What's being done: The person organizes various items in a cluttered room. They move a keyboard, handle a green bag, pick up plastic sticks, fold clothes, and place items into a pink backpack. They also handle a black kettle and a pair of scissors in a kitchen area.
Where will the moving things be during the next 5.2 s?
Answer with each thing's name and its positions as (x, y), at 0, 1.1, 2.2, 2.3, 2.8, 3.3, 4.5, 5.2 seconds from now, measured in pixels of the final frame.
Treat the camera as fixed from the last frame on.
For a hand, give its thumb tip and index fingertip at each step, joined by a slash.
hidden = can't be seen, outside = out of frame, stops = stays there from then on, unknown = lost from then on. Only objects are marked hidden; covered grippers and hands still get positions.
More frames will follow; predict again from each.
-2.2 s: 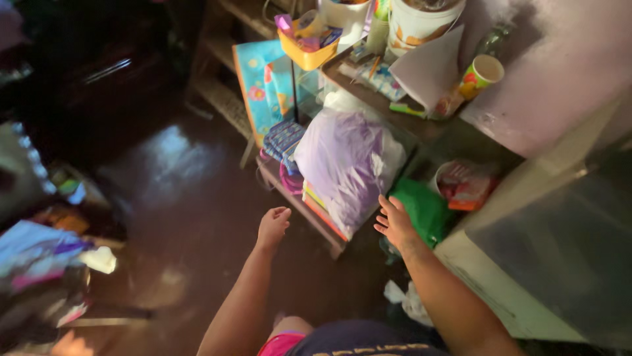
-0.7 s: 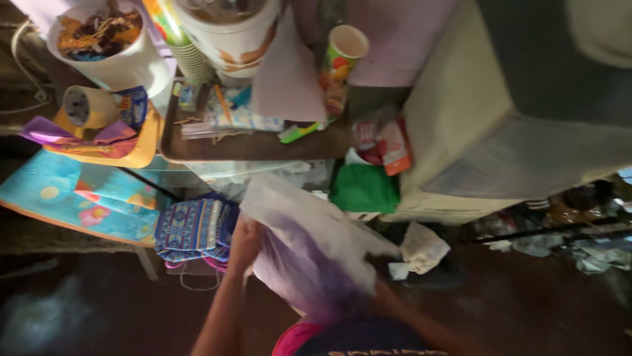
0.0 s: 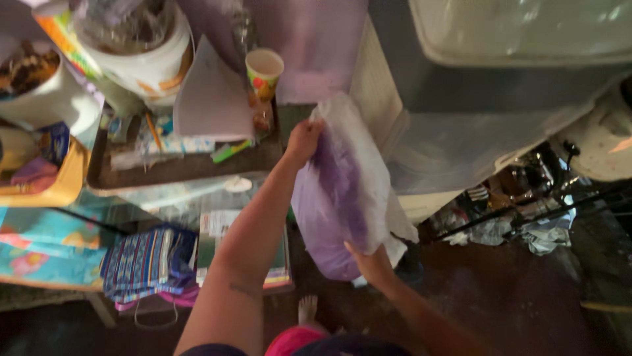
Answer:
plastic bag with purple contents: (341, 193) (314, 149) (315, 165) stops
white sheet of paper: (211, 99) (211, 99) (217, 107) (214, 107) (216, 175) (156, 261) (30, 274) (3, 237)
left hand: (322, 122)/(322, 126) (308, 157)/(304, 145) (193, 129)/(191, 116) (194, 133)/(191, 117) (72, 171)/(134, 153) (95, 301)/(105, 285) outside outside
right hand: (347, 245)/(353, 233) (333, 177)/(332, 175) (238, 134)/(229, 136) (231, 138)/(224, 133) (253, 210)/(247, 196) (192, 203)/(182, 201) (87, 234)/(97, 224) (79, 198)/(84, 199)

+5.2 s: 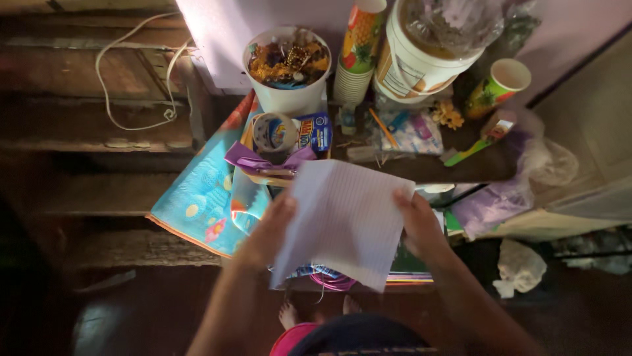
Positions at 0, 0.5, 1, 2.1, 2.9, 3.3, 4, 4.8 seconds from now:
white sheet of paper: (344, 222) (340, 215) (359, 224) (358, 147) hidden hidden hidden hidden
left hand: (294, 200)/(304, 183) (362, 250)/(348, 212) (349, 221)/(345, 211) (340, 204)/(338, 188) outside outside outside outside
right hand: (397, 193)/(384, 192) (352, 224)/(350, 212) (379, 225)/(378, 213) (385, 159)/(395, 142) (28, 331)/(25, 331) outside outside outside

